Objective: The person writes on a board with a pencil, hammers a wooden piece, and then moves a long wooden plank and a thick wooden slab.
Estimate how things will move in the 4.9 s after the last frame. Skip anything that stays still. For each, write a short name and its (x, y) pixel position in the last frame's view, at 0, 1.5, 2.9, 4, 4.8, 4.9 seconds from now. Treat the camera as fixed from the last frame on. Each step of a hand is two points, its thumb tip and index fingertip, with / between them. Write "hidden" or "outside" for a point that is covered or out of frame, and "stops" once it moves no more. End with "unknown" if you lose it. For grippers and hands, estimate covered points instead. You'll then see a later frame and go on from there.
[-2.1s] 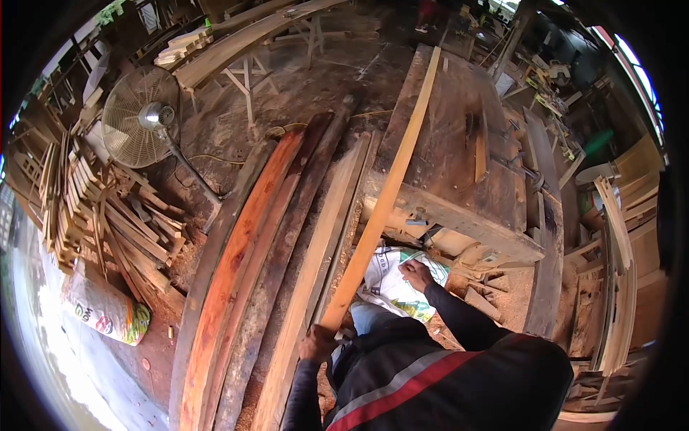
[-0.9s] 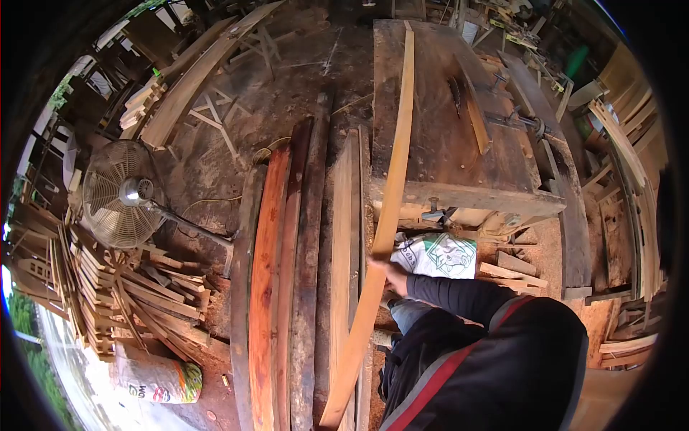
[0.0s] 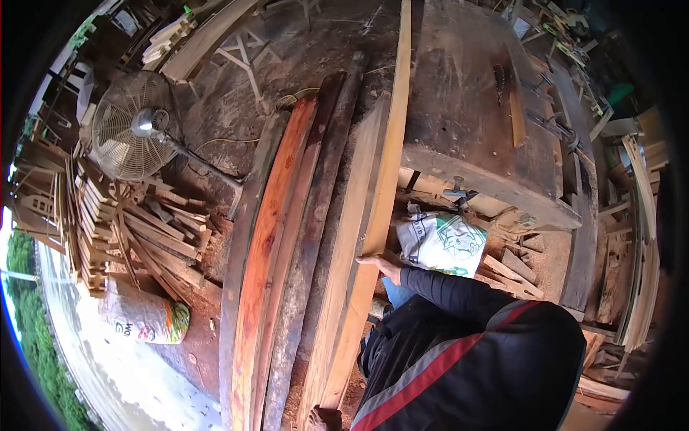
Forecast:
long thin light wooden plank: (382, 210) (339, 219) (346, 196) stops
left hand: (332, 406)/(327, 403) (315, 321)/(306, 313) (346, 332)/(345, 334) (300, 309)/(302, 315) (231, 245)/(234, 253) (226, 237)/(226, 246)
right hand: (357, 256)/(359, 259) (443, 235)/(452, 230) (405, 273)/(408, 262) (416, 120)/(423, 111) (408, 150)/(426, 124) (407, 151)/(426, 125)

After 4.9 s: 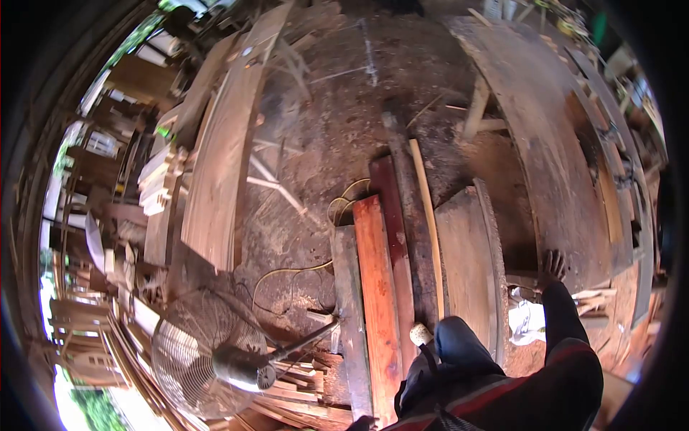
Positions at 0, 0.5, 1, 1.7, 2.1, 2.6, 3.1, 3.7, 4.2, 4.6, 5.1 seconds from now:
wide pale wooden slab: (467, 280) (467, 280) (467, 280) (467, 280) (467, 280) (467, 280) (454, 318) (431, 326) (427, 336) (430, 342) (433, 327)
left hand: (378, 410)/(378, 414) (342, 244)/(344, 245) (349, 200)/(346, 207) (406, 74)/(404, 75) (458, 145)/(459, 146) (469, 194)/(461, 192) (470, 197)/(465, 196) (446, 201)/(445, 200) (448, 207)/(431, 210) (443, 209)/(430, 211) (439, 181)/(425, 190)
right hand: (534, 290)/(545, 253) (534, 290)/(552, 261) (459, 187)/(469, 189) (413, 246)/(410, 259) (451, 223)/(434, 245) (478, 205)/(464, 227) (473, 208)/(464, 227) (461, 224)/(446, 242) (457, 238)/(444, 246) (456, 237)/(440, 246) (443, 219)/(426, 231)

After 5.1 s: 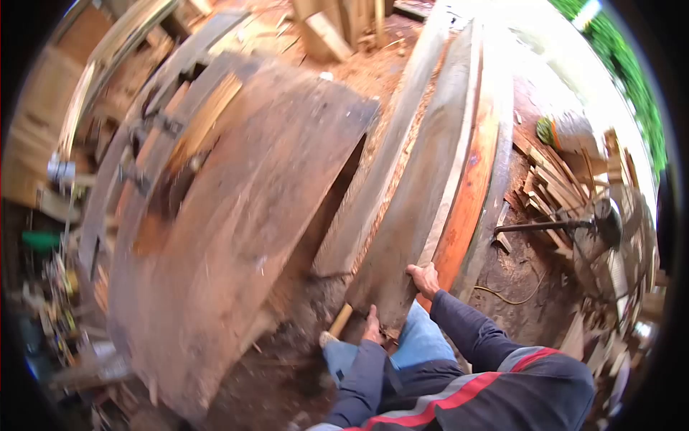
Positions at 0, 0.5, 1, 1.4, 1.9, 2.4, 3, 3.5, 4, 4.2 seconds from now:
wide pale wooden slab: (425, 172) (421, 223) (381, 299) (326, 355) (301, 401) outside outside outside stops
left hand: (374, 302)/(392, 303) (364, 348)/(372, 346) (309, 421)/(318, 415) outside outside outside outside outside stops
right hand: (410, 265)/(425, 265) (397, 323)/(397, 321) (329, 408)/(330, 403) (293, 430)/(298, 426) outside outside outside outside stops

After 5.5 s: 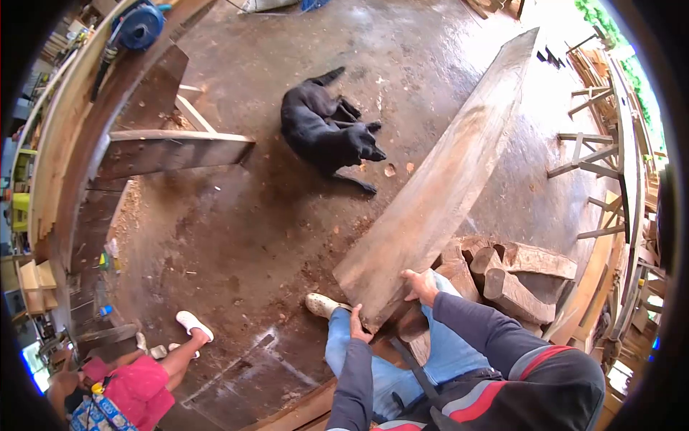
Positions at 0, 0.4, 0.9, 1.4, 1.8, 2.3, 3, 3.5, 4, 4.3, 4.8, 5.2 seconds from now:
wide pale wooden slab: (452, 172) (442, 174) (458, 167) (434, 178) (412, 187) (385, 218) (386, 219) (461, 156) stops
left hand: (360, 304)/(367, 300) (353, 295)/(363, 293) (367, 301)/(371, 316) (336, 302)/(344, 313) (305, 312)/(312, 322) (309, 311)/(318, 318) (319, 308)/(325, 316) (336, 342)/(334, 352) (272, 346)/(276, 355) (298, 316)/(308, 318) (374, 124)/(365, 156) (418, 23)/(413, 36)
right hand: (405, 269)/(409, 276) (395, 266)/(401, 268) (408, 284)/(420, 284) (378, 288)/(392, 285) (344, 307)/(351, 298) (348, 305)/(356, 306) (352, 299)/(361, 303) (358, 321)/(366, 318) (376, 369)/(378, 358) (402, 351)/(400, 344) (460, 259)/(458, 270) (505, 109)/(484, 126)

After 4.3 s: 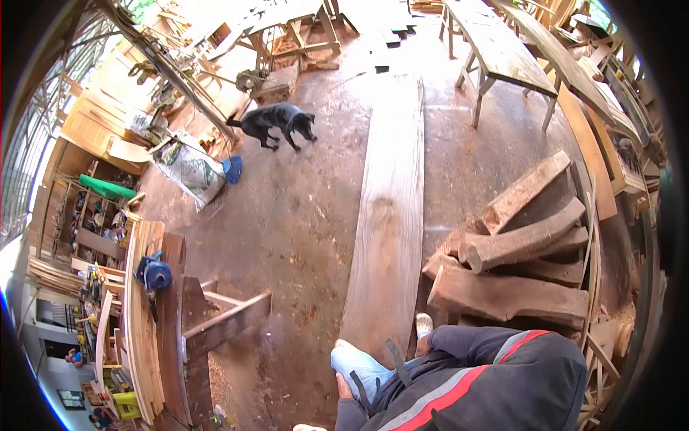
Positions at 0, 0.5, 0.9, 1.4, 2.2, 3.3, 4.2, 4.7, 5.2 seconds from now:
left hand: (337, 372)/(349, 372) (300, 255)/(312, 270) (283, 165)/(288, 174) (298, 119)/(298, 131) (333, 38)/(332, 43) (340, 10)/(341, 12) (345, 16)/(337, 21) (348, 17)/(344, 20) (355, 14)/(355, 20)
right hand: (416, 356)/(417, 353) (412, 277)/(420, 282) (352, 176)/(354, 196) (331, 83)/(335, 90) (375, 72)/(374, 76) (374, 14)/(377, 17) outside (353, 3)/(356, 4) (357, 13)/(358, 16)

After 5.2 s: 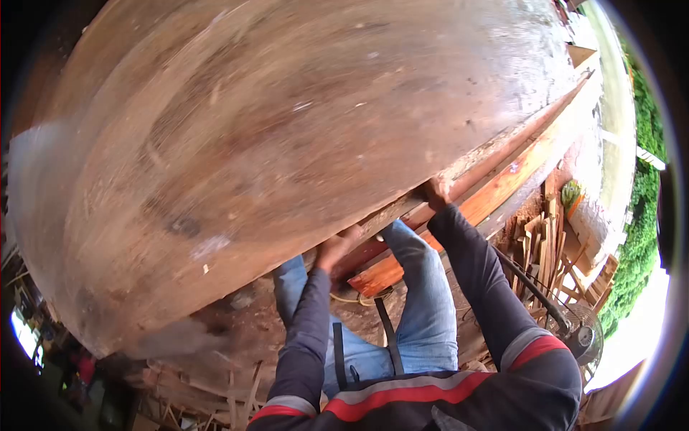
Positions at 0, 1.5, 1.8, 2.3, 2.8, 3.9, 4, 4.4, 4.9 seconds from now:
thick brown rough-edged wooden slab: (458, 172) (462, 260) (402, 291) (315, 328) (249, 307) (169, 365) (164, 369) (153, 378) (131, 383)
left hand: (349, 227)/(336, 217) (331, 390)/(343, 377) (297, 409)/(310, 396) (224, 426)/(232, 417) (173, 403)/(183, 394) (142, 403)/(147, 402) (139, 405)/(145, 403) (135, 404)/(140, 401) (121, 399)/(123, 397)
right hand: (421, 170)/(411, 171) (462, 319)/(454, 316) (414, 354)/(409, 352) (331, 382)/(332, 367) (290, 358)/(287, 343) (163, 393)/(169, 388) (159, 394)/(165, 391) (147, 397)/(150, 395) (129, 395)/(131, 393)

